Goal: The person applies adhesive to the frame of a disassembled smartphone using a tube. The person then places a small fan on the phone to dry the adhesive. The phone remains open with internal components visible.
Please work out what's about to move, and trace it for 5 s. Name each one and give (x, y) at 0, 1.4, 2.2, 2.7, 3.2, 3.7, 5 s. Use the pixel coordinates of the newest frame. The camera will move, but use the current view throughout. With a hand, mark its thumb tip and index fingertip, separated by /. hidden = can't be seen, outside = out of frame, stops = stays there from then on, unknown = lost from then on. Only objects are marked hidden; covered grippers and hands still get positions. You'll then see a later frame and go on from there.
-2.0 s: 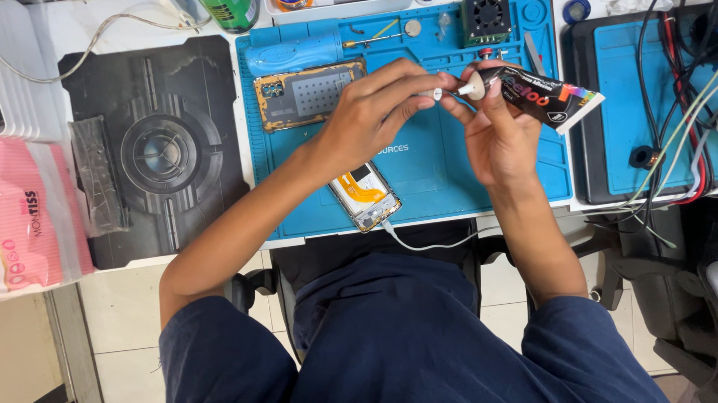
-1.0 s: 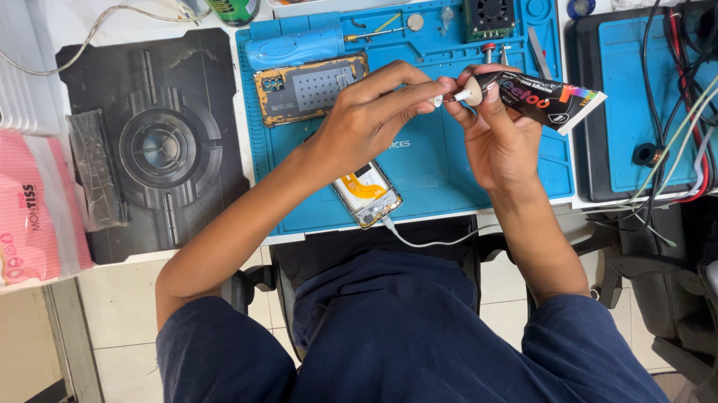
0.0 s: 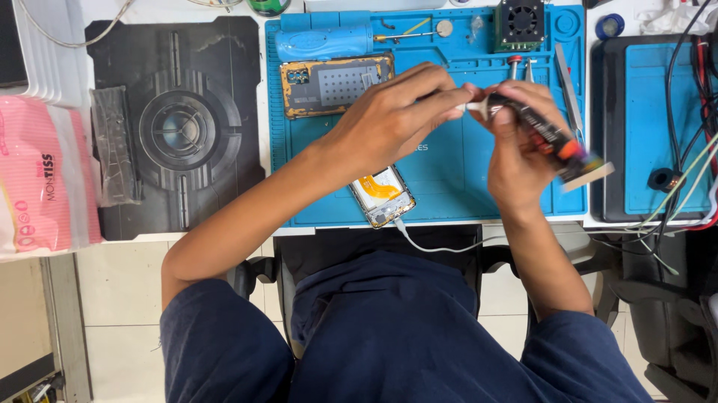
black adhesive tube: (544, 134) (508, 20) (481, 31) (486, 39) stops
white tube cap: (462, 107) (445, 50) (486, 69) (495, 77) stops
opened smartphone with orange flex cable: (376, 186) (376, 186) (376, 186) (398, 170) (411, 161) (445, 114) (427, 109)
white charging cable: (440, 250) (440, 250) (440, 250) hidden hidden hidden (458, 274)
left hand: (451, 116)/(473, 94) (446, 67)/(443, 45) (329, 152)/(399, 91) (334, 149)/(414, 87) (346, 164)/(399, 54) (352, 118)/(437, 75) (382, 94)/(450, 92)
right hand: (496, 110)/(503, 91) (484, 24)/(495, 21) (481, 27)/(493, 18) (377, 226)/(437, 130) (393, 210)/(462, 140) (407, 202)/(534, 142) (479, 205)/(471, 84)

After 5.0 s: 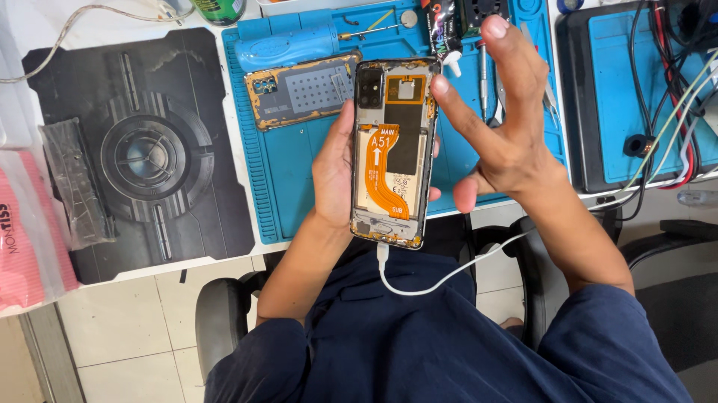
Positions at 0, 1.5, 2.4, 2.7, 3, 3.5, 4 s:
opened smartphone with orange flex cable: (394, 152) (386, 149) (401, 159) (393, 154) (392, 150) (383, 140) (367, 128)
left hand: (343, 103)/(414, 95) (336, 102)/(394, 95) (354, 110)/(409, 105) (344, 107)/(406, 103) (343, 101)/(400, 98) (336, 99)/(385, 90) (314, 105)/(364, 85)
right hand: (457, 212)/(435, 87) (460, 275)/(426, 164) (483, 209)/(453, 82) (470, 245)/(436, 122) (470, 269)/(430, 152) (465, 289)/(420, 183) (463, 290)/(421, 185)

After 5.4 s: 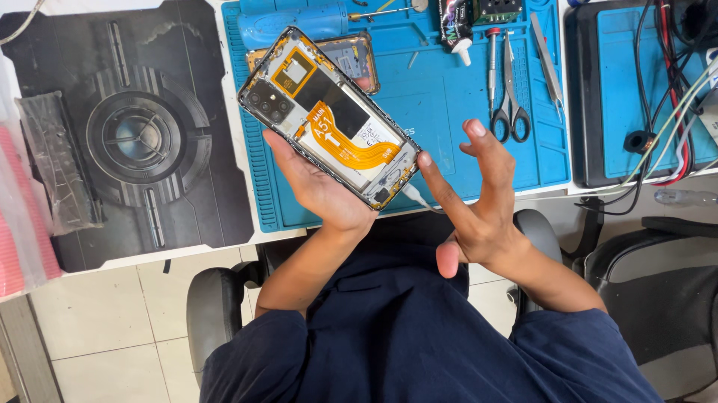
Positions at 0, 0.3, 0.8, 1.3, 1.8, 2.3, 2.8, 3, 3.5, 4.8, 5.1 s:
opened smartphone with orange flex cable: (330, 119) (343, 112) (346, 113) (348, 112) (353, 112) (356, 110) (345, 105) (351, 109) (341, 110) (347, 116) (349, 119)
white charging cable: (435, 209) (445, 225) (446, 230) (441, 233) (445, 237) (450, 236) (449, 223) (451, 228) (452, 205) (430, 185) (441, 199)
left hand: (266, 136)/(318, 90) (278, 116)/(333, 73) (281, 112)/(342, 72) (283, 104)/(348, 70) (289, 105)/(356, 73) (290, 101)/(356, 71) (278, 109)/(340, 70) (284, 109)/(345, 71) (274, 125)/(314, 64) (277, 131)/(327, 74) (280, 133)/(329, 72)
right hand: (441, 274)/(421, 161) (467, 279)/(418, 178) (465, 251)/(431, 156) (447, 245)/(425, 161) (462, 256)/(425, 171) (506, 261)/(506, 132) (488, 297)/(507, 178) (485, 273)/(515, 155) (479, 289)/(523, 180) (457, 302)/(454, 201) (472, 298)/(470, 192)

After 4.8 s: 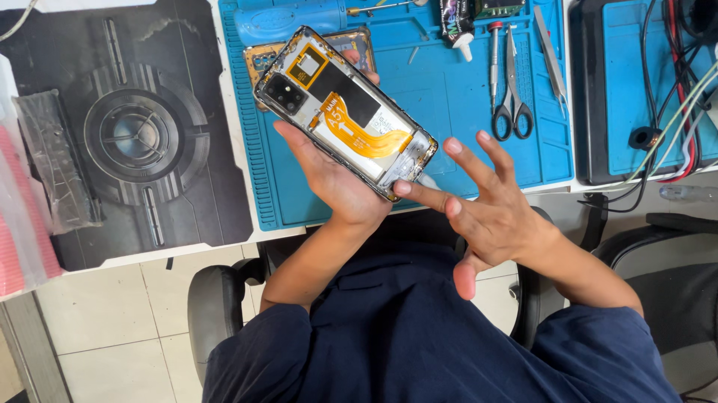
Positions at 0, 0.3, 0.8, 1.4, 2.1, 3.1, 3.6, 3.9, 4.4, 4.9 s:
opened smartphone with orange flex cable: (346, 113) (348, 116) (354, 115) (354, 109) (361, 111) (410, 120) (424, 121) (414, 104) (409, 96) (407, 94)
white charging cable: (430, 182) (441, 196) (461, 220) (474, 195) (472, 188) (571, 62) (565, 50) (538, 49) (535, 61) (536, 61)
left hand: (274, 128)/(325, 70) (278, 131)/(327, 68) (279, 119)/(338, 63) (283, 123)/(329, 65) (297, 132)/(336, 63) (284, 121)/(389, 81) (320, 134)/(407, 79) (315, 115)/(394, 59) (312, 103)/(388, 51) (307, 101)/(386, 54)
right hand: (457, 300)/(454, 199) (473, 296)/(471, 190) (476, 279)/(493, 179) (466, 236)/(569, 157) (406, 204)/(542, 147) (489, 112)/(575, 84) (510, 112)/(562, 93) (469, 120)/(550, 103) (439, 147)/(506, 133) (415, 172)/(468, 173)

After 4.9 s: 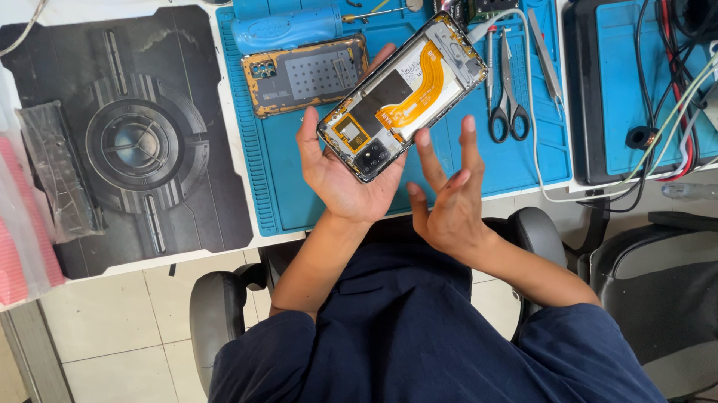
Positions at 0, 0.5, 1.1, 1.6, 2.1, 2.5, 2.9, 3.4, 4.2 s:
opened smartphone with orange flex cable: (402, 97) (404, 100) (403, 100) (403, 95) (406, 93) (409, 96) (411, 99) (413, 102) (428, 103)
white charging cable: (527, 62) (530, 62) (530, 59) (521, 58) (521, 59) (529, 59) (534, 59) (542, 54) (525, 62)
left hand: (304, 106)/(381, 59) (307, 110)/(384, 62) (307, 109)/(379, 57) (313, 121)/(382, 58) (316, 112)/(387, 59) (319, 121)/(390, 76) (319, 120)/(395, 67) (318, 122)/(395, 73) (340, 96)/(421, 63)
right hand: (413, 174)/(463, 174) (420, 170)/(476, 170) (462, 127)/(540, 109) (393, 225)/(463, 179) (387, 263)/(440, 224) (399, 223)/(452, 180) (435, 180)/(504, 131) (471, 152)/(557, 98) (449, 236)/(508, 167)

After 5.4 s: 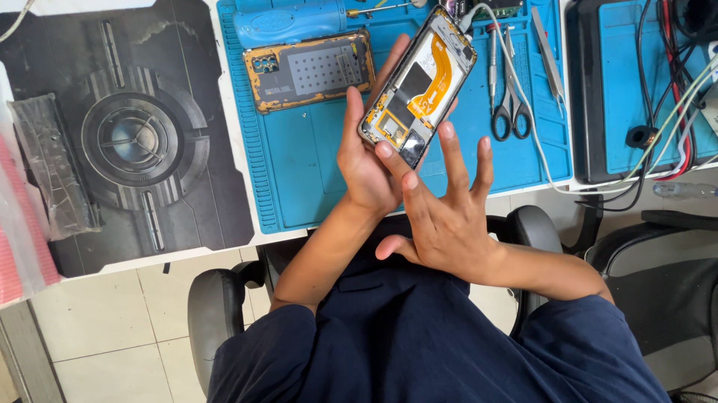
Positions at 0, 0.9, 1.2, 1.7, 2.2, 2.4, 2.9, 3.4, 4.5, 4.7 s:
opened smartphone with orange flex cable: (417, 88) (431, 88) (440, 94) (425, 87) (435, 90) (434, 89) (432, 91) (428, 93) (426, 99) (433, 102)
white charging cable: (510, 65) (525, 58) (524, 58) (530, 58) (565, 47) (568, 47) (573, 41) (564, 41) (556, 42) (565, 42)
left hand: (344, 90)/(401, 47) (358, 96)/(418, 46) (369, 103)/(424, 57) (346, 93)/(414, 44) (351, 88)/(420, 64) (347, 91)/(417, 63) (344, 88)/(421, 57) (345, 92)/(418, 60) (344, 96)/(416, 64) (351, 101)/(422, 69)
right hand: (375, 249)/(408, 170) (397, 260)/(445, 190) (377, 251)/(413, 173) (385, 255)/(411, 191) (409, 235)/(437, 183) (420, 222)/(456, 164) (460, 184)/(523, 118) (486, 158)/(562, 90) (641, 171)/(595, 79) (549, 179)/(571, 75)

